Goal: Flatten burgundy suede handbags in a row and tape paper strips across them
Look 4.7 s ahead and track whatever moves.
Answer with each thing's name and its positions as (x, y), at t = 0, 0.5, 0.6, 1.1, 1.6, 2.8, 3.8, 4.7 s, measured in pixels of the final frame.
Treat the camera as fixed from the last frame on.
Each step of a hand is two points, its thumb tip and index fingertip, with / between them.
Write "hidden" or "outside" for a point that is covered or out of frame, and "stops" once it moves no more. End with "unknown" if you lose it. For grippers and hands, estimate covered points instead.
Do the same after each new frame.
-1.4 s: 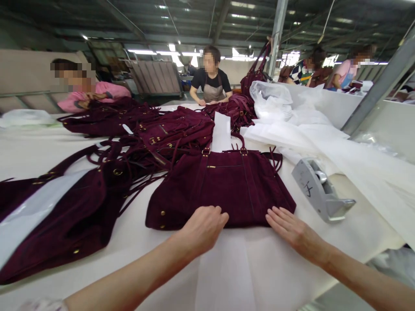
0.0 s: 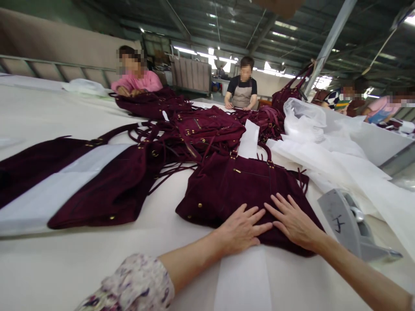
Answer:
burgundy suede handbag: (250, 199) (261, 206) (260, 207) (260, 208) (260, 209) (260, 205) (251, 198) (255, 202)
left hand: (262, 244)/(273, 225) (214, 226)/(218, 215) (194, 216)/(191, 197) (196, 209)/(192, 206) (208, 213)/(212, 206) (196, 194)/(192, 200) (207, 197)/(211, 183) (252, 201)/(259, 180)
right hand: (274, 220)/(264, 203) (247, 225)/(241, 198) (246, 228)/(240, 199) (239, 246)/(226, 217) (245, 233)/(230, 215) (248, 241)/(221, 240) (242, 242)/(215, 235) (252, 251)/(227, 249)

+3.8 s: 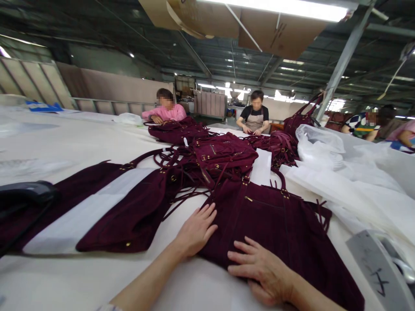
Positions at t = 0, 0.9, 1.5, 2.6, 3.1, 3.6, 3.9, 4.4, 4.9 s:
burgundy suede handbag: (269, 233) (275, 240) (273, 239) (266, 238) stops
white paper strip: (261, 168) (261, 168) (261, 168) (261, 168) (267, 167) (261, 229) (268, 231) (271, 225) (271, 221)
left hand: (223, 228)/(227, 212) (271, 240)/(278, 215) (264, 247)/(267, 238) (291, 273)/(305, 268) unknown
right hand: (260, 291)/(230, 277) (272, 308)/(244, 300) (288, 250)/(281, 225) (270, 175)/(268, 174) (271, 163)/(273, 162) unknown

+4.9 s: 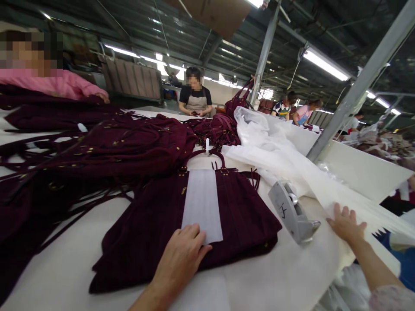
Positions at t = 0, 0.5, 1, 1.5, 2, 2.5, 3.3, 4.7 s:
white paper strip: (202, 206) (199, 222) (194, 238) (196, 232) (194, 232) (201, 248) (203, 231) (210, 218)
left hand: (208, 244)/(204, 247) (219, 254)/(209, 250) (216, 261)/(208, 257) (214, 264)/(207, 263) (212, 265)/(206, 265) (192, 300)/(196, 285) (192, 247)/(189, 226) (213, 222)/(211, 221)
right hand: (333, 215)/(337, 207) outside outside outside (226, 297)/(217, 297) (224, 263)/(225, 260) (220, 241)/(223, 218) (311, 204)/(318, 209)

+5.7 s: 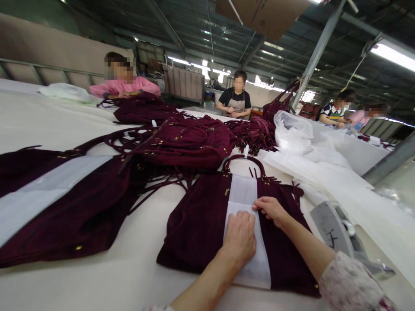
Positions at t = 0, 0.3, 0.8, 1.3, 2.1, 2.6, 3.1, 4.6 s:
left hand: (253, 234)/(253, 224) (256, 234)/(256, 218) (257, 235)/(256, 218) (256, 233)/(256, 216) (245, 220)/(244, 217) (245, 227)/(245, 222) (247, 240)/(241, 227) (245, 242)/(240, 234)
right hand: (253, 202)/(255, 206) (253, 202)/(254, 205) (252, 201)/(257, 197) (250, 198)/(257, 194) (361, 229)/(374, 240) (367, 288)/(388, 295) (235, 206)/(244, 203) (234, 197)/(238, 191)

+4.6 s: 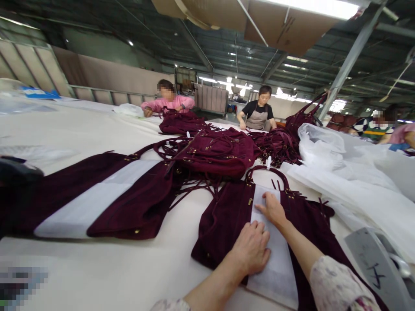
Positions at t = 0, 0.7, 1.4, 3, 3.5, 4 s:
burgundy suede handbag: (269, 240) (269, 240) (274, 249) (263, 229) (261, 225) (261, 225)
left hand: (271, 251)/(265, 242) (196, 214)/(196, 218) unknown
right hand: (259, 205)/(263, 200) (209, 224)/(211, 220) (205, 260)/(193, 250) unknown

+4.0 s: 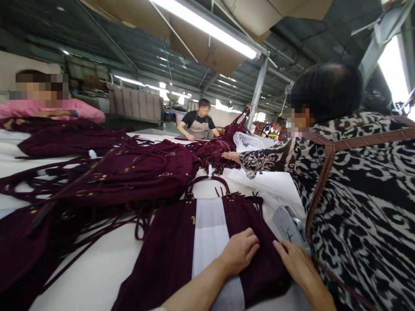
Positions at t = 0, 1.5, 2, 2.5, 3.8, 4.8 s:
burgundy suede handbag: (209, 249) (213, 251) (211, 254) (211, 251) (211, 256) (215, 255)
left hand: (260, 246)/(260, 249) (271, 265)/(273, 233) (272, 269)/(283, 252) (272, 268)/(285, 253) (272, 262)/(286, 246) (274, 269)/(292, 253)

